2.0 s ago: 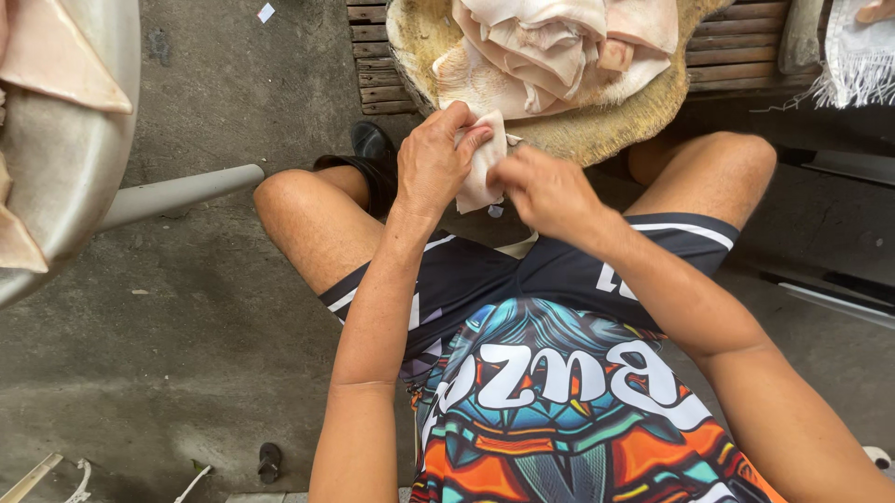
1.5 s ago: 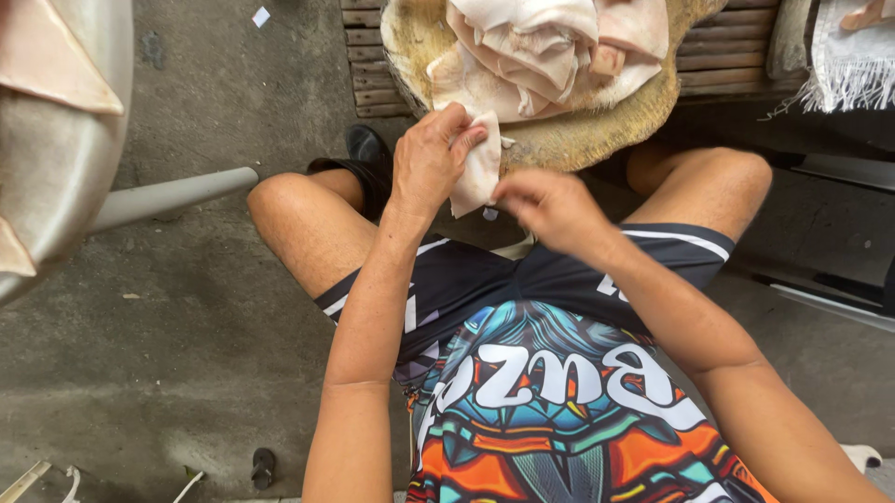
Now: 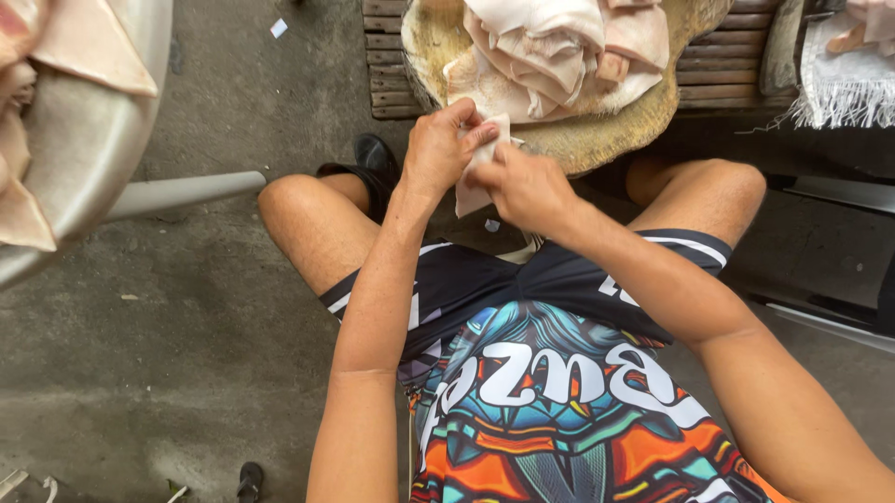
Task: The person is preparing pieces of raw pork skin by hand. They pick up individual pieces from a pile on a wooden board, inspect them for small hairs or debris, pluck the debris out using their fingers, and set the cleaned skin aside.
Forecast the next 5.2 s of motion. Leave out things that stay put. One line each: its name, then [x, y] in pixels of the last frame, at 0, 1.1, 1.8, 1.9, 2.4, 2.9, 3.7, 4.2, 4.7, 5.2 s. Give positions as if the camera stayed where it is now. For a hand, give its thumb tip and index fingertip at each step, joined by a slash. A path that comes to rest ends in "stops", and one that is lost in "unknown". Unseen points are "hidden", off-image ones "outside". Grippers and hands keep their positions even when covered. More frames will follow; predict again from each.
small triangular pork skin piece: [480, 162] [505, 159] [526, 151] [525, 150] [516, 154] [516, 158] [510, 158] [508, 159] [508, 156] [516, 157]
left hand: [498, 129]/[477, 128] [528, 116]/[534, 77] [525, 137]/[527, 97] [522, 131]/[529, 94] [520, 134]/[521, 98] [516, 142]/[517, 100] [516, 140]/[513, 100] [515, 131]/[513, 99] [516, 129]/[512, 97] [513, 210]/[499, 170]
right hand: [489, 190]/[477, 189] [525, 182]/[514, 176] [504, 198]/[494, 195] [498, 193]/[492, 187] [517, 188]/[505, 183] [513, 217]/[497, 213] [523, 186]/[515, 181] [529, 190]/[520, 182] [499, 215]/[490, 210] [525, 209]/[514, 206]

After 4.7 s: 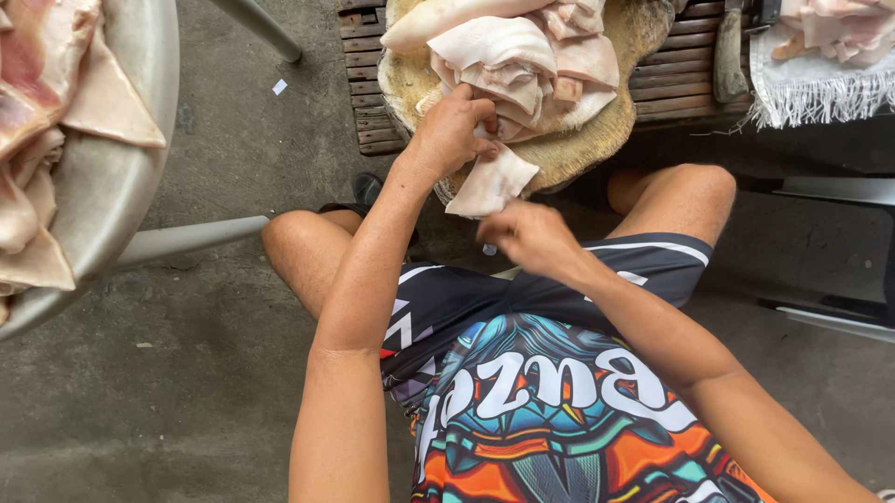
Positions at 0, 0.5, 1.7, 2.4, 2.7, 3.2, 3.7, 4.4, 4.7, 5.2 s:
small triangular pork skin piece: [491, 182] [494, 181] [494, 181] [513, 199] [593, 49] hidden hidden hidden hidden hidden
narrow pork skin strip: hidden hidden hidden hidden hidden [507, 83] [497, 84] [458, 183] [461, 195] [473, 197]
small razor blade: hidden [500, 228] hidden [526, 195] [608, 100] [623, 53] [588, 107] [530, 207] [502, 204] [496, 221]
left hand: [496, 157]/[489, 129] [497, 230]/[481, 194] [423, 198]/[417, 191] [509, 197]/[502, 182] [567, 50]/[571, 33] [502, 62]/[485, 34] [524, 119]/[505, 102] [450, 174]/[454, 155] [452, 182]/[457, 182] [460, 184]/[466, 187]
right hand: [487, 237]/[478, 233] [510, 229]/[501, 228] [483, 237]/[482, 232] [531, 202]/[529, 192] [622, 106]/[622, 93] [627, 64]/[629, 51] [594, 116]/[591, 105] [539, 207]/[533, 200] [504, 206]/[499, 200] [491, 224]/[485, 217]

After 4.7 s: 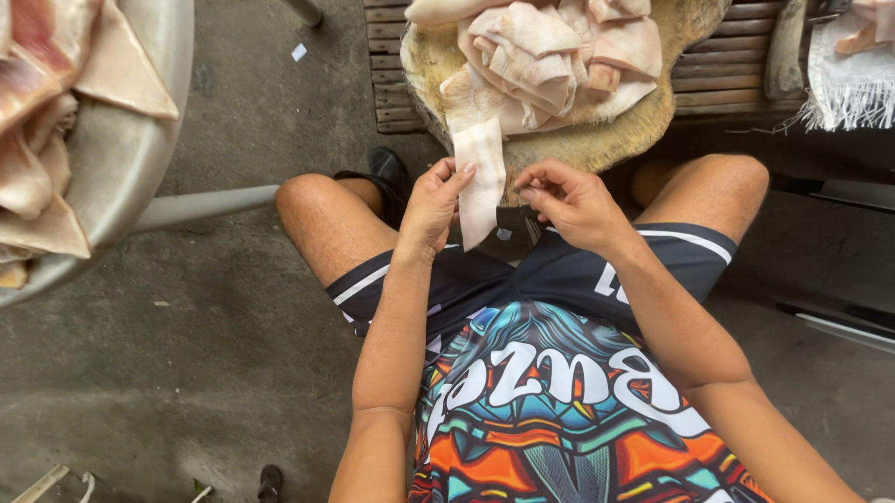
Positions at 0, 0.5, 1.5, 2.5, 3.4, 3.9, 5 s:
small razor blade: [522, 191] [514, 209] [497, 244] hidden hidden hidden [498, 270]
left hand: [471, 165]/[477, 164] [479, 167]/[486, 170] [475, 165]/[483, 164] [476, 164]/[487, 166] [475, 159]/[488, 157] [470, 158]/[483, 153] [459, 151]/[483, 146]
right hand: [524, 194]/[518, 187] [508, 212]/[503, 205] [507, 239]/[504, 229] [508, 209]/[506, 200] [494, 204]/[487, 197] [489, 235]/[484, 231] [509, 259]/[503, 251]

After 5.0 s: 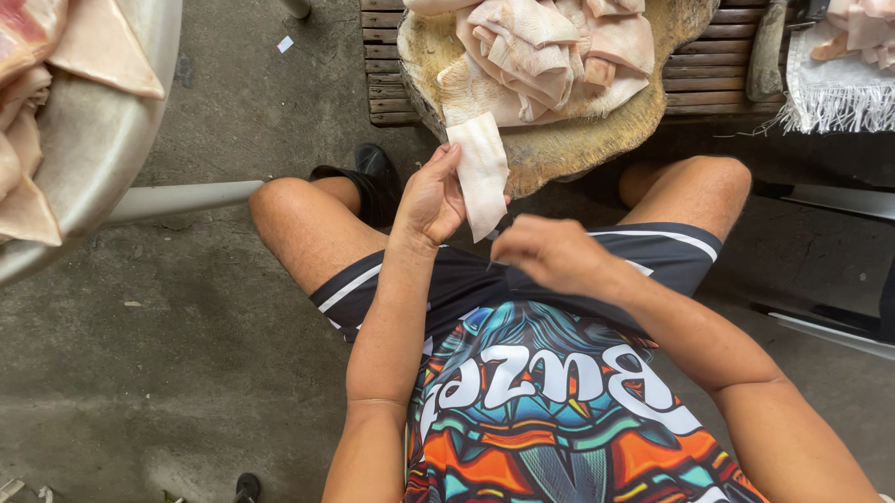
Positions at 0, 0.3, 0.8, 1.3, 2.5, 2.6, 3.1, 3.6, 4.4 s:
small razor blade: [491, 264] hidden hidden hidden hidden hidden hidden hidden [487, 229]
left hand: [452, 145]/[475, 141] [435, 137]/[478, 135] [431, 138]/[481, 136] [465, 161]/[478, 145] [461, 157]/[475, 152] [463, 159]/[477, 152] [465, 156]/[477, 156] [458, 152]/[473, 151] [459, 150]/[472, 147]
right hand: [502, 254]/[497, 246] [486, 148]/[482, 138] [480, 181]/[474, 173] [494, 226]/[487, 223] [496, 186]/[493, 180] [504, 218]/[498, 212] [503, 207]/[498, 201] [502, 200]/[498, 195] [493, 217]/[490, 212]

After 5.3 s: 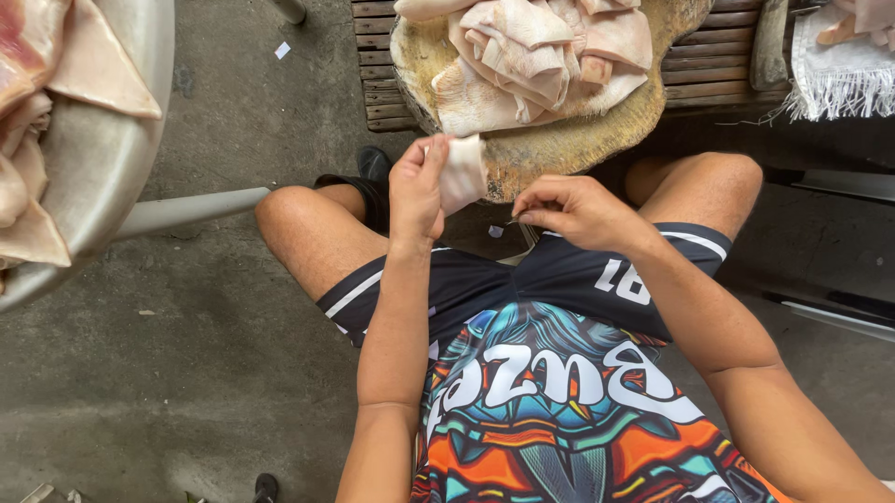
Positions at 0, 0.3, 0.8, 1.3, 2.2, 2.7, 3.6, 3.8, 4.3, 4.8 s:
narrow pork skin strip: [463, 172] [480, 126] [478, 137] [474, 143] [479, 150] outside outside outside hidden hidden
large pork skin sheet: [434, 7] [434, 7] [434, 7] [434, 7] [434, 7] [434, 7] [434, 7] [434, 7] outside outside
small razor blade: [513, 221] [516, 196] [520, 155] [527, 192] [539, 263] outside outside outside outside [696, 25]
left hand: [445, 138]/[457, 134] [482, 125]/[474, 108] [466, 124]/[469, 120] [451, 125]/[464, 127] [454, 125]/[466, 117] outside outside outside [538, 3]/outside outside
right hand: [524, 221]/[519, 214] [538, 198]/[533, 192] [526, 158]/[520, 152] [494, 193]/[488, 187] [547, 264]/[540, 262] outside outside outside outside [710, 27]/[708, 9]

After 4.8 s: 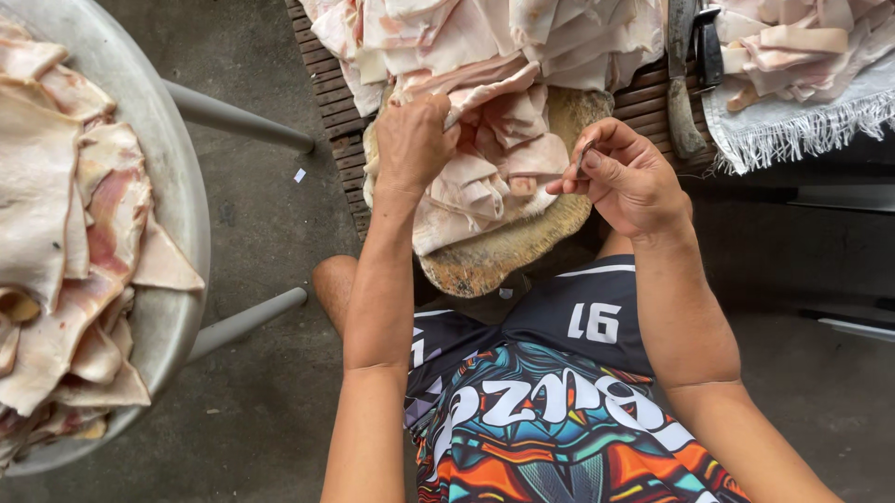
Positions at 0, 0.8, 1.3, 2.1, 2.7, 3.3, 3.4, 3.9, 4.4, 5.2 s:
large pork skin sheet: [468, 95] [486, 156] [474, 209] [485, 205] [480, 219] [477, 222] [481, 221] [486, 220] [483, 219] [479, 213]
small razor blade: [583, 158] [584, 213] [538, 225] [515, 243] [545, 248] hidden hidden hidden [465, 225] [456, 295]
left hand: [451, 125]/[441, 124] [464, 128]/[474, 113] [412, 238]/[423, 232] [467, 207]/[454, 200] [454, 241]/[447, 215] [364, 231]/[438, 209] [367, 234]/[441, 210] [373, 238]/[446, 211] [394, 242]/[465, 235] [377, 265]/[463, 250]
right hand: [594, 157]/[587, 147] [592, 210]/[584, 204] [546, 226]/[539, 219] [525, 244]/[520, 236] [548, 245]/[544, 241] [455, 246]/[452, 241] [446, 222]/[439, 220] [452, 228]/[447, 224] [466, 228]/[463, 225] [465, 290]/[462, 281]

